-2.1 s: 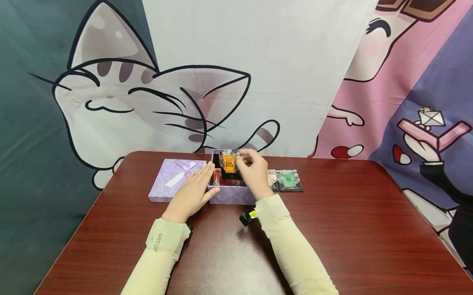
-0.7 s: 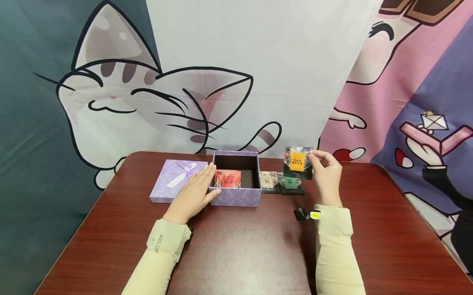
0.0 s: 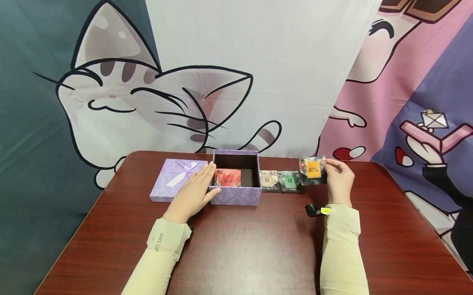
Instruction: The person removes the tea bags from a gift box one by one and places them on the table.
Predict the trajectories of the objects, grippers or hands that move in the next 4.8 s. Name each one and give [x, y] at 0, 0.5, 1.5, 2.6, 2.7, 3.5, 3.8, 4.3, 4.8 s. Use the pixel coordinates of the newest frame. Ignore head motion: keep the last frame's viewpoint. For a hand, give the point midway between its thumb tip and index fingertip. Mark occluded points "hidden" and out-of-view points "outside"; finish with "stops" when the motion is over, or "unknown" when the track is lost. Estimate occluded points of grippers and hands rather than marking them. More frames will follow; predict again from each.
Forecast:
tea bag with orange label: [313, 170] [315, 178] [313, 181] hidden hidden [312, 182] stops
right hand: [325, 162] [327, 169] [325, 176] [296, 158] [290, 159] [247, 164] [239, 162] [234, 166] [236, 177]

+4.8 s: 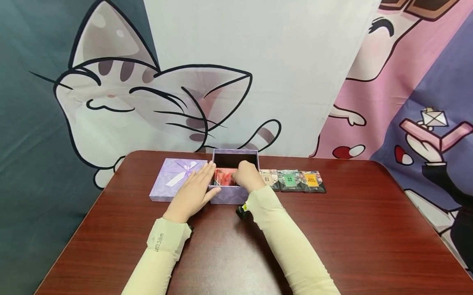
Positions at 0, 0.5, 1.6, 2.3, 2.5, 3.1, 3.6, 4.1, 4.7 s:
red tea bag: [225, 177] [226, 176] [225, 176] [226, 173] [226, 172] [228, 168] [231, 165] [238, 161] [263, 166]
right hand: [236, 177] [235, 178] [231, 175] [231, 166] [232, 164] [234, 161] [237, 158] [248, 156] [276, 161]

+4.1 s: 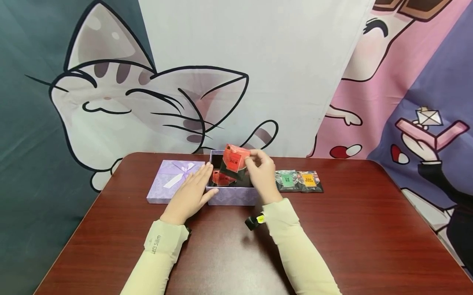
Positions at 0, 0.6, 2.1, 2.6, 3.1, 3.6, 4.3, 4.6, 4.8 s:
red tea bag: [235, 161] [260, 167] [273, 194] [270, 201] stops
right hand: [245, 157] [273, 161] [284, 186] [279, 193] [277, 196] [279, 193] [273, 175] [266, 170] [260, 169]

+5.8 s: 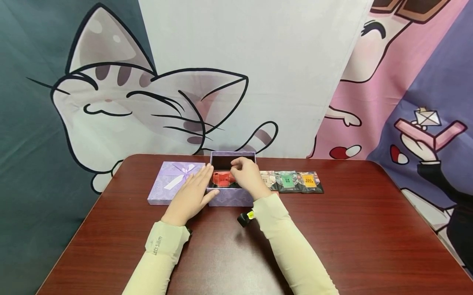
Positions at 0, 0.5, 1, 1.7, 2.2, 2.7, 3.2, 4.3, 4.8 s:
red tea bag: [224, 179] [224, 179] [223, 178] [222, 176] [223, 173] [224, 169] [226, 164] [235, 152] [255, 160]
right hand: [231, 166] [231, 176] [232, 177] [228, 176] [229, 172] [229, 168] [232, 162] [247, 156] [268, 163]

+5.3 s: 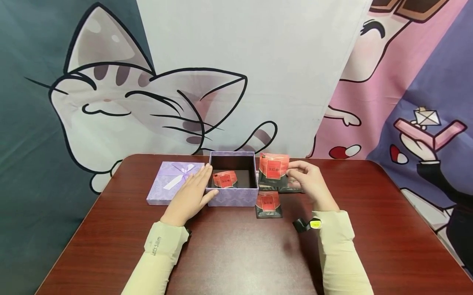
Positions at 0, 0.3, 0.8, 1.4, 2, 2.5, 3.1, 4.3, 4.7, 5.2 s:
red tea bag: [273, 170] [282, 173] [294, 183] [293, 197] [293, 200] stops
right hand: [287, 170] [295, 175] [306, 182] [303, 194] [302, 200] [305, 200] [303, 189] [252, 172] [237, 166] [230, 168]

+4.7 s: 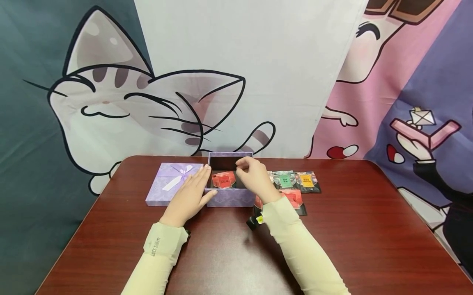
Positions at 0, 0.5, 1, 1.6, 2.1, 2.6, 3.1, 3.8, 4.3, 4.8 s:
red tea bag: [224, 179] [224, 179] [224, 179] [222, 181] [222, 180] [221, 178] [221, 175] [221, 167] [224, 160] [229, 156]
right hand: [236, 167] [228, 169] [231, 174] [228, 177] [229, 175] [228, 178] [226, 171] [227, 161] [232, 154] [240, 153]

